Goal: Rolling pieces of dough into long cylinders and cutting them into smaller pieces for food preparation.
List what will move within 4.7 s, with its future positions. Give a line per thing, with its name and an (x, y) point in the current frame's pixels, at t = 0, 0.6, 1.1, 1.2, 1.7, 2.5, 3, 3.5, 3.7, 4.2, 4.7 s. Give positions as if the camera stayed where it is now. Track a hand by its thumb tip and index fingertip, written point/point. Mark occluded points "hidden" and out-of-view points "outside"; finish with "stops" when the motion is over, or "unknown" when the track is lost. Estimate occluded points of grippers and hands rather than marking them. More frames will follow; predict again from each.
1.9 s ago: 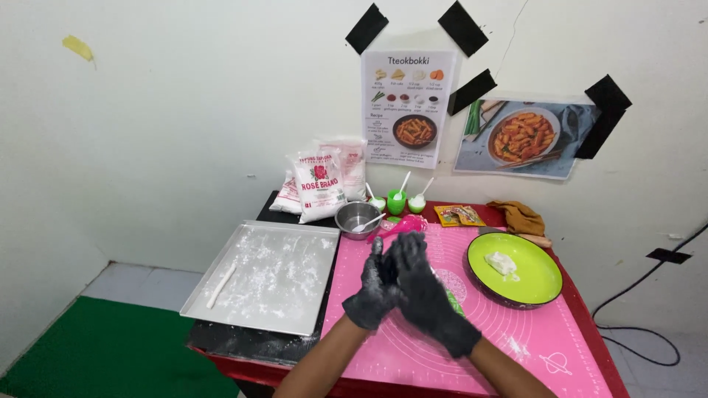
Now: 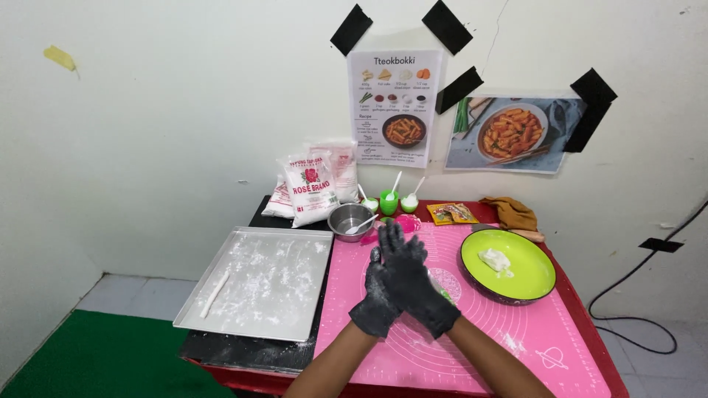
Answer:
small white dough piece: hidden hidden hidden hidden (401, 280) (395, 284) (391, 285) (389, 288) (392, 287) (392, 287) hidden
left hand: (370, 251)/(385, 225) (354, 249)/(400, 237) (355, 252)/(395, 240) (360, 252)/(391, 236) (356, 241)/(371, 239) (389, 303)/(398, 291) (383, 328)/(391, 294) (376, 325)/(384, 292) (377, 328)/(381, 294) (385, 331)/(391, 297) (392, 288)/(396, 264)
right hand: (382, 274)/(384, 234) (373, 306)/(364, 259) (383, 282)/(391, 245) (376, 273)/(383, 239) (390, 285)/(392, 268) (399, 301)/(392, 278) (402, 311)/(391, 286) (413, 308)/(401, 289) (437, 306)/(447, 289) (417, 309)/(409, 286) (395, 293)/(389, 261)

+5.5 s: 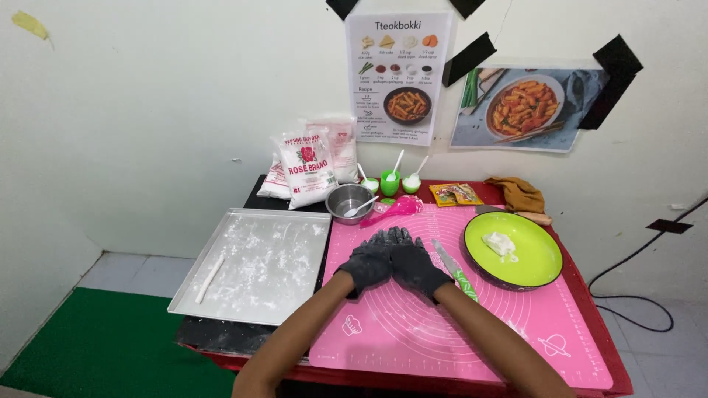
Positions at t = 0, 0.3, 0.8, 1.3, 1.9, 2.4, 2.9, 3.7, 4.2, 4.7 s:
left hand: (398, 268)/(400, 245) (380, 310)/(390, 279) (396, 264)/(405, 240) (390, 303)/(401, 273) (393, 265)/(392, 238) (391, 268)/(401, 240) (391, 292)/(399, 260) (392, 311)/(396, 277) (392, 305)/(396, 271) (399, 265)/(401, 245)
right hand: (390, 268)/(388, 249) (414, 304)/(397, 277) (395, 261)/(388, 241) (407, 299)/(397, 275) (409, 270)/(399, 243) (402, 265)/(393, 238) (403, 278)/(393, 259) (409, 295)/(399, 274) (399, 296)/(393, 270) (400, 267)/(392, 247)

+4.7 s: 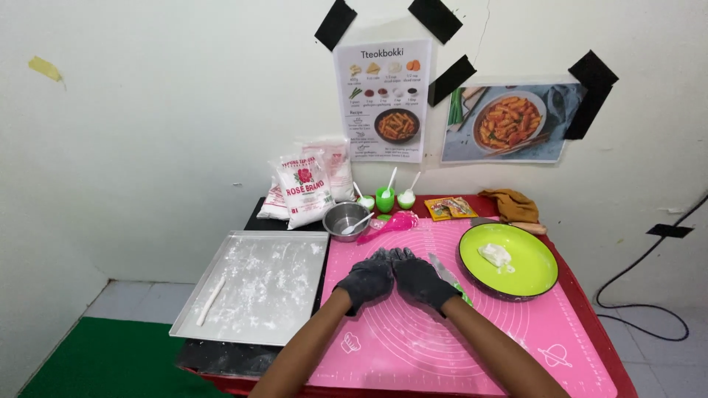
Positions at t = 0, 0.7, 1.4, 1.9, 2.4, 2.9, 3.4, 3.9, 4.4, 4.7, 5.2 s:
small white dough piece: hidden hidden hidden (390, 288) (391, 288) (391, 288) (392, 289) (392, 264) (389, 270) (386, 275) (388, 278)
left hand: (396, 277)/(396, 257) (393, 285)/(396, 260) (390, 287)/(394, 255) (371, 320)/(381, 292) (385, 301)/(394, 272) (393, 297)/(398, 265) (393, 321)/(397, 293) (386, 262)/(387, 237) (392, 285)/(392, 257) (375, 317)/(385, 288) (399, 272)/(403, 248)
right hand: (396, 279)/(388, 259) (402, 280)/(391, 254) (389, 272)/(383, 258) (415, 317)/(401, 292) (387, 280)/(381, 265) (391, 290)/(385, 264) (396, 323)/(389, 297) (399, 266)/(392, 239) (375, 254)/(380, 243) (413, 313)/(395, 289) (392, 273)/(382, 266)

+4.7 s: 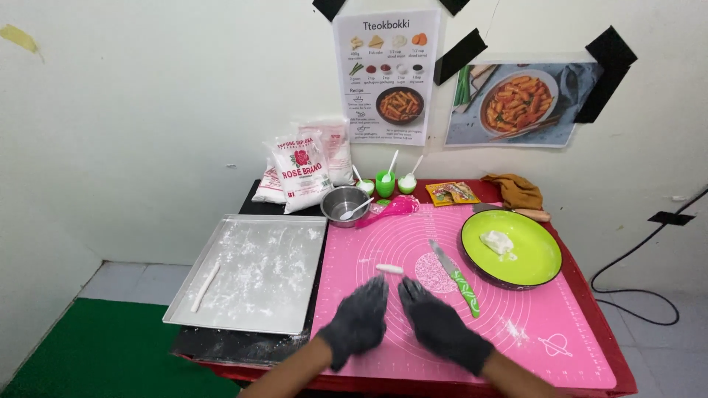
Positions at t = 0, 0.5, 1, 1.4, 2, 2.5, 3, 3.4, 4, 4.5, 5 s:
small white dough piece: (389, 269) (392, 272) (395, 277) (395, 279) (396, 281) (397, 283) (398, 289) (400, 293) (398, 258) (398, 264) (399, 274)
left hand: (378, 311)/(388, 282) (403, 266)/(407, 241) (380, 318)/(386, 287) (397, 272)/(398, 239) (404, 265)/(405, 233) (386, 335)/(391, 300) (396, 281)/(401, 259) (390, 341)/(397, 307) (389, 253)/(384, 229) (413, 244)/(408, 221) (392, 321)/(395, 285)
right hand: (416, 308)/(398, 283) (394, 266)/(385, 259) (414, 316)/(402, 284) (391, 272)/(387, 259) (382, 260)/(379, 243) (420, 322)/(409, 292) (398, 277)/(384, 255) (417, 338)/(410, 307) (403, 257)/(397, 233) (385, 254)/(383, 236) (413, 312)/(405, 284)

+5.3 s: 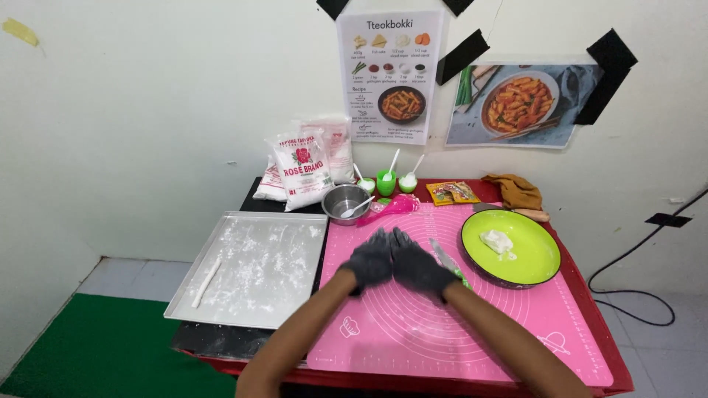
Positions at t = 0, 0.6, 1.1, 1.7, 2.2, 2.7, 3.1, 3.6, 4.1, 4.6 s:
small white dough piece: (391, 270) (391, 270) (399, 254) (399, 263) (399, 270) (399, 270) (399, 270) (399, 270) (399, 270) (398, 253)
left hand: (392, 259)/(395, 239) (387, 330)/(393, 293) (388, 253)/(392, 238) (397, 277)/(400, 247) (392, 322)/(396, 288) (397, 269)/(399, 239) (396, 320)/(393, 287) (402, 258)/(408, 229) (394, 324)/(397, 295) (390, 251)/(389, 229)
right hand: (386, 260)/(375, 242) (407, 322)/(399, 295) (397, 250)/(392, 232) (384, 256)/(383, 233) (419, 307)/(408, 279) (388, 262)/(383, 242) (414, 313)/(407, 284) (389, 274)/(388, 254) (415, 327)/(408, 292) (403, 251)/(400, 228)

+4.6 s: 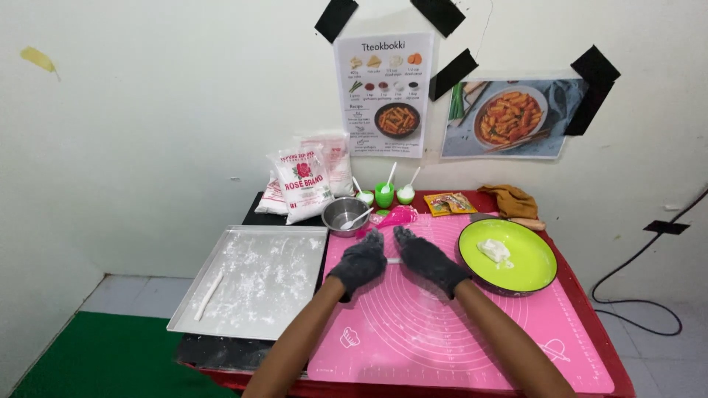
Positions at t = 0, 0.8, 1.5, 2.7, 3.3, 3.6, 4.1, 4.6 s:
small white dough piece: (393, 260) (395, 258) (397, 255) (402, 261) (401, 272) (401, 278) hidden hidden
left hand: (385, 259)/(384, 237) (391, 290)/(391, 262) (398, 265)/(393, 238) (398, 253)/(395, 228) (403, 266)/(407, 247) (402, 327)/(403, 295) (404, 272)/(400, 246) (404, 285)/(400, 260)
right hand: (398, 258)/(394, 235) (401, 281)/(392, 257) (422, 287)/(413, 263) (413, 257)/(410, 244) (395, 272)/(391, 248) (425, 315)/(415, 289) (392, 275)/(386, 251) (391, 280)/(397, 273)

